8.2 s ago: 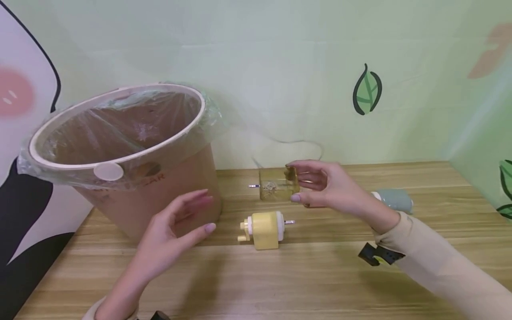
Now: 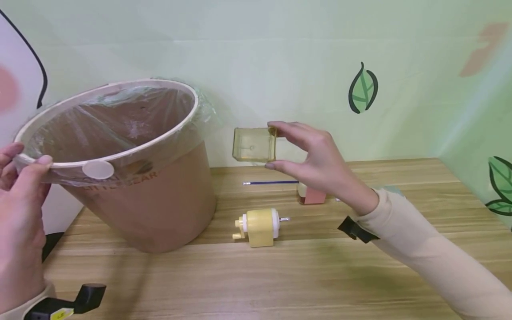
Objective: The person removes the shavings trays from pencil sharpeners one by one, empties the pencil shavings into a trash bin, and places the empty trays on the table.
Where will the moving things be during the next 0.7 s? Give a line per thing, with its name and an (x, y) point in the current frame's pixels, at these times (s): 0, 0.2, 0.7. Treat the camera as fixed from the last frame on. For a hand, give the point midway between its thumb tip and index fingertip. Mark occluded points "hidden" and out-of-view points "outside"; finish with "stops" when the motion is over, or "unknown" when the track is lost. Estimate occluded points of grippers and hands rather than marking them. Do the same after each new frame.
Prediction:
transparent yellow shavings tray: (254, 145) (263, 151) (280, 171)
right hand: (266, 147) (273, 154) (287, 172)

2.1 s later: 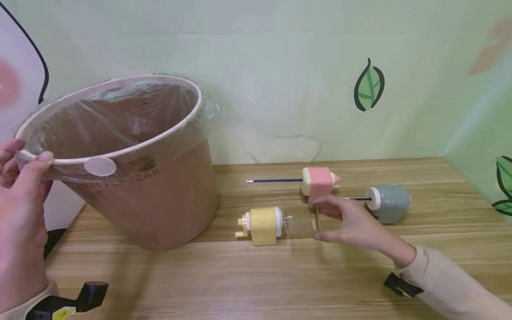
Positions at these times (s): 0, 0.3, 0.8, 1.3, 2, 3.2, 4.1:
transparent yellow shavings tray: (302, 222) (304, 230) (302, 239) (298, 243) (297, 246) stops
left hand: (53, 148) (54, 149) (53, 149) (54, 149) (53, 149) (41, 170) (139, 200)
right hand: (305, 216) (307, 224) (305, 232) (301, 236) (300, 239) (306, 236) (320, 208)

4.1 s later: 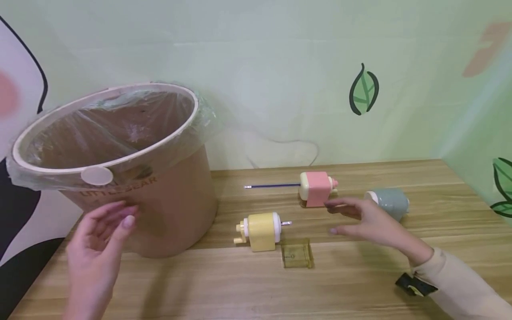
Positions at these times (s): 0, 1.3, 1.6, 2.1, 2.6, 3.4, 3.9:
left hand: (136, 207) (243, 198) (257, 195) (280, 188) (291, 188) (293, 192) (296, 184)
right hand: (318, 212) (322, 181) (320, 178) (313, 177) (312, 179) (310, 176) (310, 172)

